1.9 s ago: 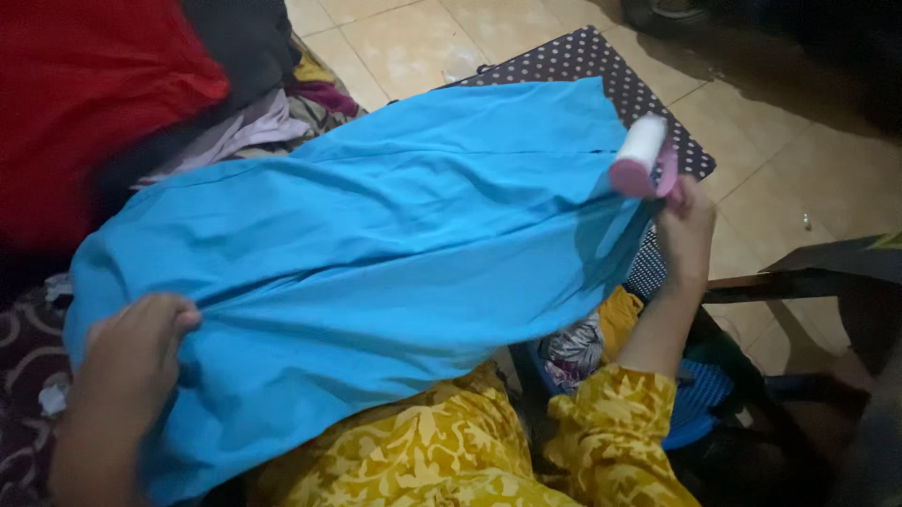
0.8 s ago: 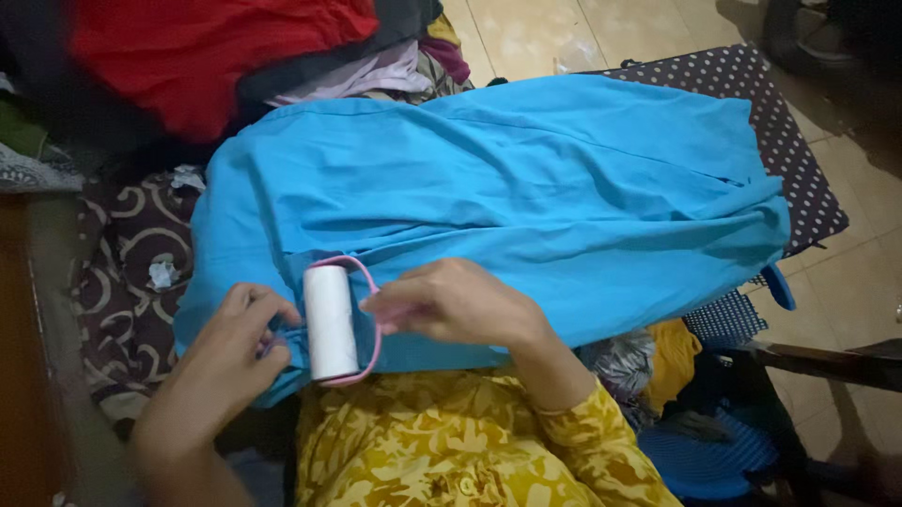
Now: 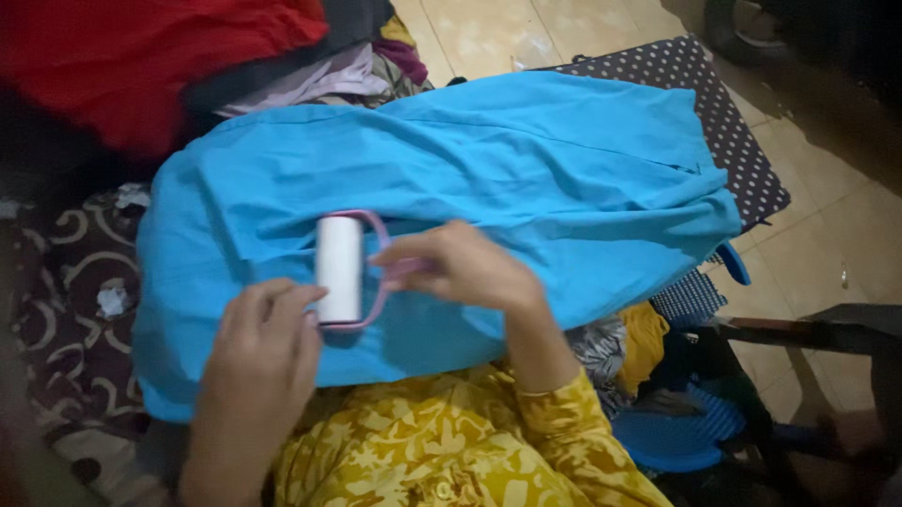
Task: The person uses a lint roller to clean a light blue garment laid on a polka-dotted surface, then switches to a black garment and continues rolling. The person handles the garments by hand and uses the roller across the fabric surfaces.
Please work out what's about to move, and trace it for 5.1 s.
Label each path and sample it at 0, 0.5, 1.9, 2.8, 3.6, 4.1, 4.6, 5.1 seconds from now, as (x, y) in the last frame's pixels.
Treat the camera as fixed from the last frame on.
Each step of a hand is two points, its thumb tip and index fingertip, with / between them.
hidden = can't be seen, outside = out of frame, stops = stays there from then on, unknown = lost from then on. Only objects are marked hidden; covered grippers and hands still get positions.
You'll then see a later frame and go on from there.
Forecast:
pink lint roller: (354, 269) (608, 313) (652, 292) (685, 260) (674, 214) (676, 281) (380, 289) (579, 293)
left hand: (312, 327)/(315, 293) (458, 296)/(434, 247) (429, 290)/(407, 242) (428, 293)/(408, 244) (429, 293)/(409, 245) (431, 295)/(411, 248) (325, 266)/(330, 233) (322, 264)/(324, 239)
right hand: (407, 290)/(386, 261) (635, 333)/(629, 309) (676, 318)/(675, 293) (706, 287)/(719, 282) (682, 243)/(695, 232) (706, 316)/(713, 285) (444, 301)/(426, 262) (620, 312)/(611, 278)

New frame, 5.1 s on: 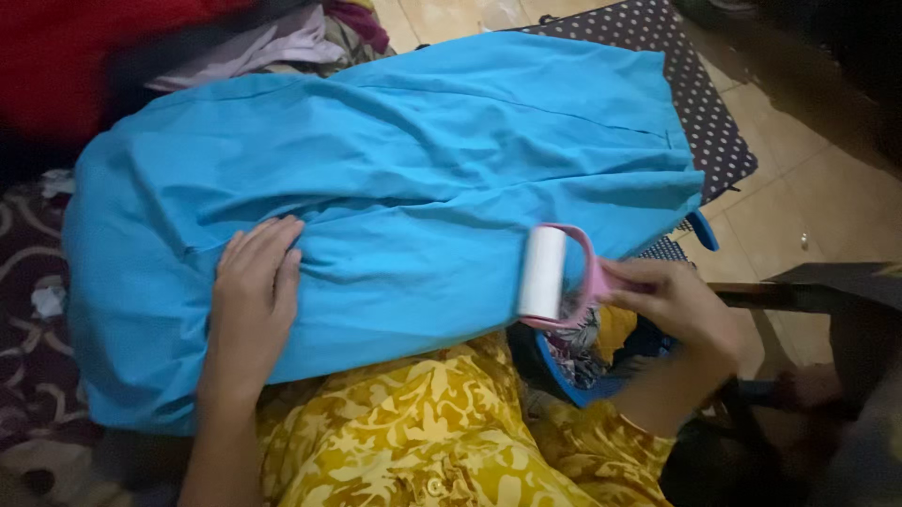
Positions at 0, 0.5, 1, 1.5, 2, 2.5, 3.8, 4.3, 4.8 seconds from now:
pink lint roller: (561, 277) (383, 263) (444, 261) (520, 265) (330, 275) (473, 268) (385, 288) (241, 321) (375, 279)
left hand: (296, 251)/(298, 225) (255, 252)/(263, 240) (262, 251)/(273, 241) (258, 248)/(270, 236) (251, 247)/(256, 232) (137, 256)/(135, 237) (128, 260)/(122, 235) (118, 259)/(118, 235) (164, 231)/(159, 234)
right hand: (601, 295)/(592, 261) (433, 278)/(423, 258) (493, 273)/(482, 254) (564, 286)/(553, 264) (391, 286)/(367, 247) (524, 277)/(504, 250) (435, 294)/(415, 269) (318, 315)/(276, 285) (426, 286)/(408, 257)

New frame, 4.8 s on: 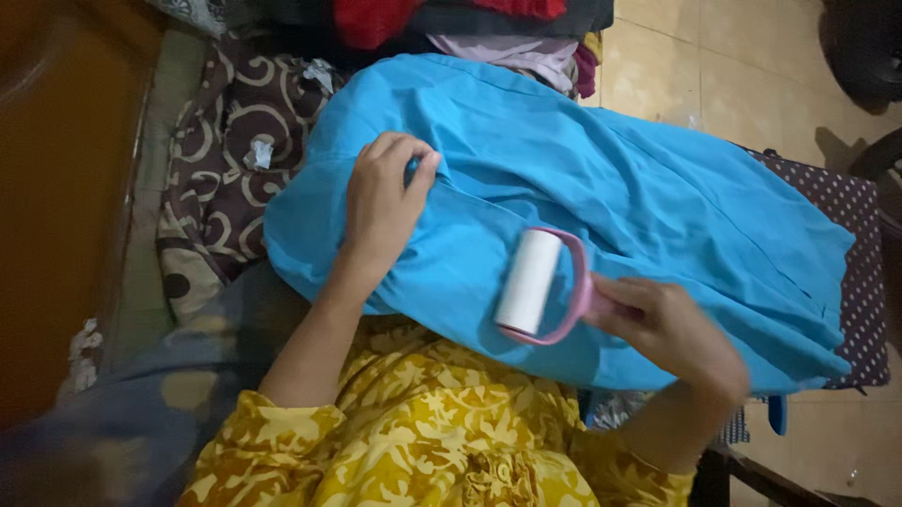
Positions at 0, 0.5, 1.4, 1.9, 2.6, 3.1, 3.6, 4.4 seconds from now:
pink lint roller: (545, 286) (400, 242) (485, 271) (415, 236) (587, 312) (622, 323) (579, 240) (612, 240)
left hand: (439, 156)/(429, 155) (302, 134)/(304, 123) (336, 161)/(341, 150) (375, 171)/(380, 160) (505, 241)/(509, 226) (485, 190)/(488, 181) (496, 189)/(501, 184) (525, 238)/(533, 188)
right hand: (591, 319)/(584, 285) (455, 273)/(432, 227) (534, 300)/(522, 274) (467, 273)/(453, 230) (635, 353)/(625, 328) (664, 367)/(662, 334) (607, 284)/(609, 250) (633, 286)/(643, 258)

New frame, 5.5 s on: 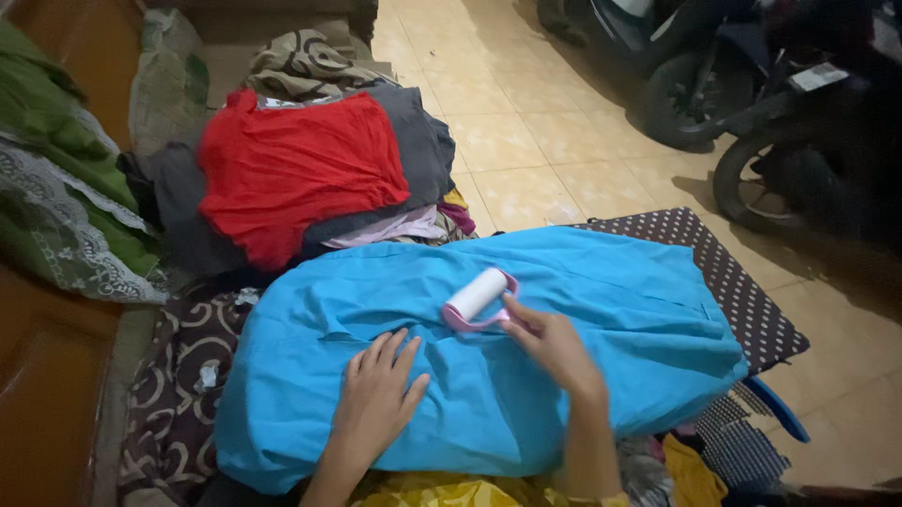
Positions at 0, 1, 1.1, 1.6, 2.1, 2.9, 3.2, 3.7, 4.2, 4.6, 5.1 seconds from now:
pink lint roller: (481, 300) (684, 446) (653, 420) (581, 324) (566, 294) (595, 301) (625, 354) (598, 285) (668, 408) (597, 291) (632, 352)
left hand: (427, 379)/(413, 338) (420, 398)/(405, 357) (420, 399)/(405, 356) (423, 404)/(408, 360) (477, 441)/(445, 383) (590, 462)/(573, 395) (576, 425)/(553, 369) stops
right hand: (504, 329)/(504, 300) (731, 489)/(734, 452) (691, 456)/(704, 430) (604, 354)/(613, 326) (579, 324)/(593, 298) (610, 328)/(625, 304) (650, 387)/(659, 360) (607, 310)/(621, 287) (697, 437)/(705, 411) (613, 322)/(621, 301) (657, 387)/(665, 360)

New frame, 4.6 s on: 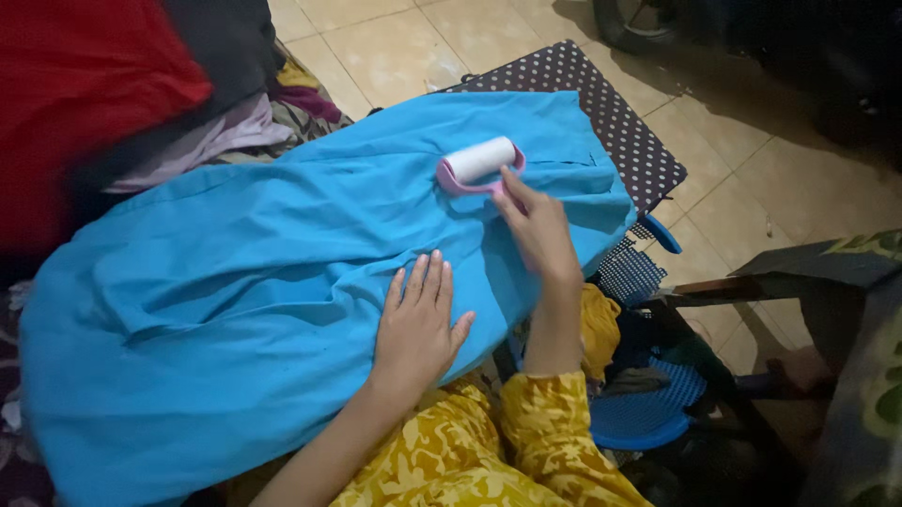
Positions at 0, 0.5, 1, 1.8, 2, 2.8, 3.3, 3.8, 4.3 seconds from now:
pink lint roller: (481, 166) (522, 226) (551, 261) (558, 268) (549, 240) (581, 222) (575, 218) (549, 161) (581, 293)
left hand: (472, 312)/(444, 262) (469, 313)/(442, 264) (468, 310)/(440, 262) (470, 311)/(443, 262) (469, 310)/(443, 262) (470, 313)/(444, 263) (469, 313)/(442, 266) (471, 314)/(444, 266) (456, 316)/(422, 263)
right hand: (501, 198)/(507, 173) (547, 257)/(554, 227) (575, 287)/(577, 256) (585, 293)/(587, 264) (571, 268)/(578, 241) (596, 247)/(608, 224) (591, 246)/(601, 224) (557, 186)/(572, 164) (616, 323)/(614, 291)

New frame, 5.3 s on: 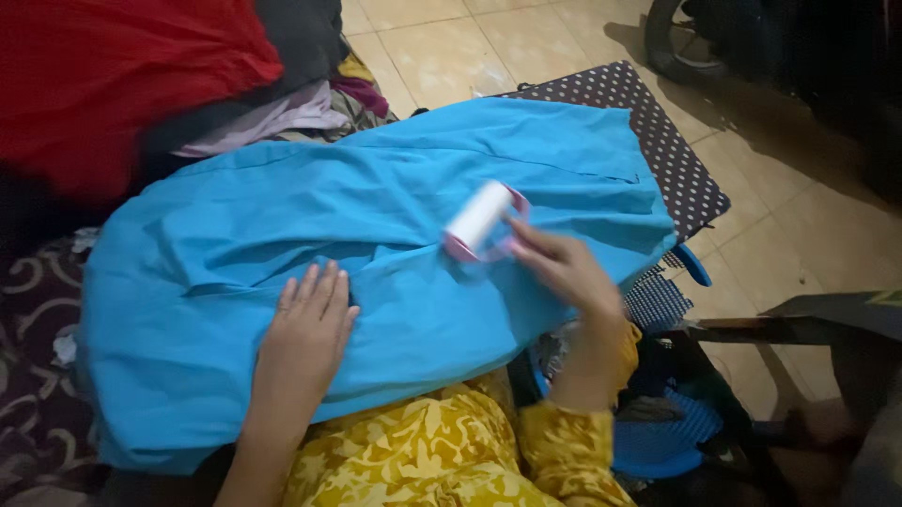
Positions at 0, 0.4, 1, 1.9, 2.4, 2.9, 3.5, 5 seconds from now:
pink lint roller: (488, 224) (521, 256) (339, 278) (349, 263) (502, 269) (310, 271) (557, 221) (478, 174)
left hand: (356, 311)/(342, 274) (320, 305)/(300, 267) (223, 289)/(222, 275) (220, 291)/(222, 274) (222, 286)/(220, 283) (216, 301)/(216, 297) (226, 283)/(218, 277) (320, 162)/(316, 184)
right hand: (516, 252)/(512, 223) (559, 286)/(550, 264) (385, 289)/(358, 235) (396, 273)/(365, 222) (541, 286)/(528, 240) (358, 269)/(313, 225) (591, 230)/(573, 190) (512, 185)/(503, 156)

